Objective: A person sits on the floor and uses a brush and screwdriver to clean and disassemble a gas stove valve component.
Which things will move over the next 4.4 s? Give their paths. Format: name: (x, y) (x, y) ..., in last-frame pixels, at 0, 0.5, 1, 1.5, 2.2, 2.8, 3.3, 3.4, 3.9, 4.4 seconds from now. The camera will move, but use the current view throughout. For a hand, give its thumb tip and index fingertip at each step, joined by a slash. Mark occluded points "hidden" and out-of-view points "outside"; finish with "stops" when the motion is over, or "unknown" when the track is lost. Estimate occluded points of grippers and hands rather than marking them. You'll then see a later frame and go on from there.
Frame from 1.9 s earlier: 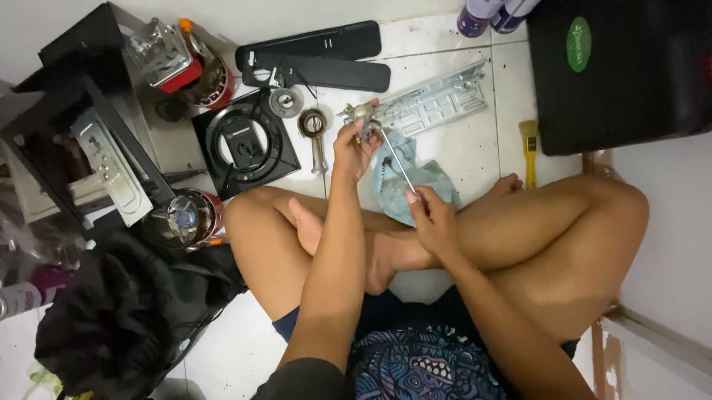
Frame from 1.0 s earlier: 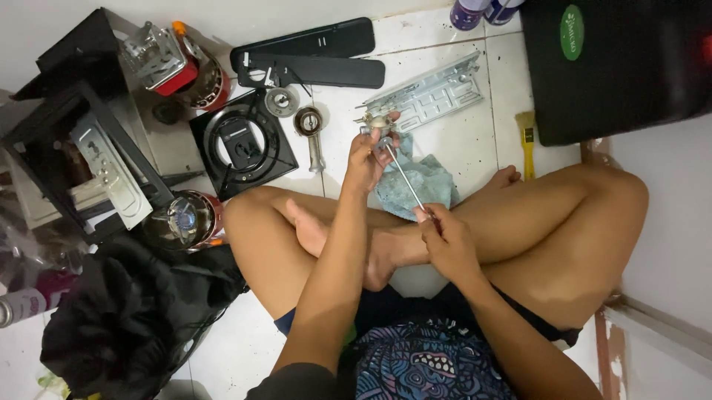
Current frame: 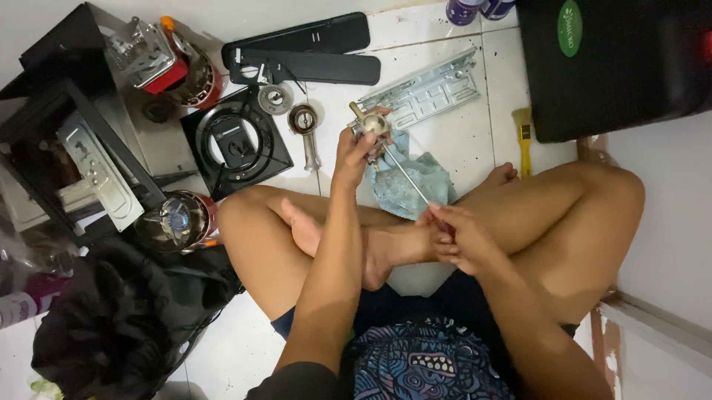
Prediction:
red-handled screwdriver: (418, 192) (418, 190) (418, 189) (421, 187) (423, 184) (421, 182) (427, 175) (424, 175) (418, 187) (415, 186)
left hand: (374, 131)/(387, 113) (372, 117)/(387, 119) (375, 120)/(386, 112) (372, 118)/(385, 113) (370, 117)/(381, 113) (368, 116)/(379, 115) (374, 114)/(380, 122) (367, 117)/(378, 114) (361, 115)/(376, 112) (365, 111)/(379, 113)
right hand: (445, 204)/(423, 217) (426, 210)/(424, 223) (428, 213)/(431, 214) (430, 206)/(443, 213) (429, 198)/(442, 195) (425, 196)/(436, 198) (433, 190)/(443, 182) (436, 193)/(437, 188) (445, 196)/(424, 205) (433, 197)/(420, 210)

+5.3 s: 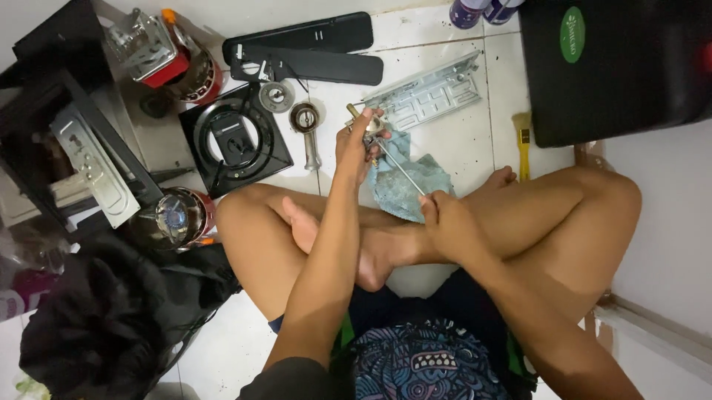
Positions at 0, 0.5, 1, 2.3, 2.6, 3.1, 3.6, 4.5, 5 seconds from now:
metal gas valve assembly: (372, 127) (372, 127) (372, 125) (391, 129) (394, 129) (400, 127) (395, 131) (368, 121) (367, 121)
red-handled screwdriver: (416, 188) (418, 187) (421, 184) (453, 171) (456, 162) (456, 160) (456, 160) (421, 177) (421, 176)
left hand: (367, 110)/(380, 115) (368, 109)/(382, 117) (368, 110)/(383, 112) (394, 146)/(390, 106) (397, 149)/(389, 110) (404, 156)/(385, 115) (405, 154)/(393, 109) (371, 141)/(379, 105) (362, 142)/(379, 102)
right hand: (423, 200)/(429, 209) (421, 204)/(435, 205) (425, 201)/(439, 186) (471, 173)/(469, 196) (470, 158)/(472, 179) (469, 157)/(470, 175) (471, 158)/(474, 171) (440, 199)/(439, 193) (440, 197)/(443, 195)

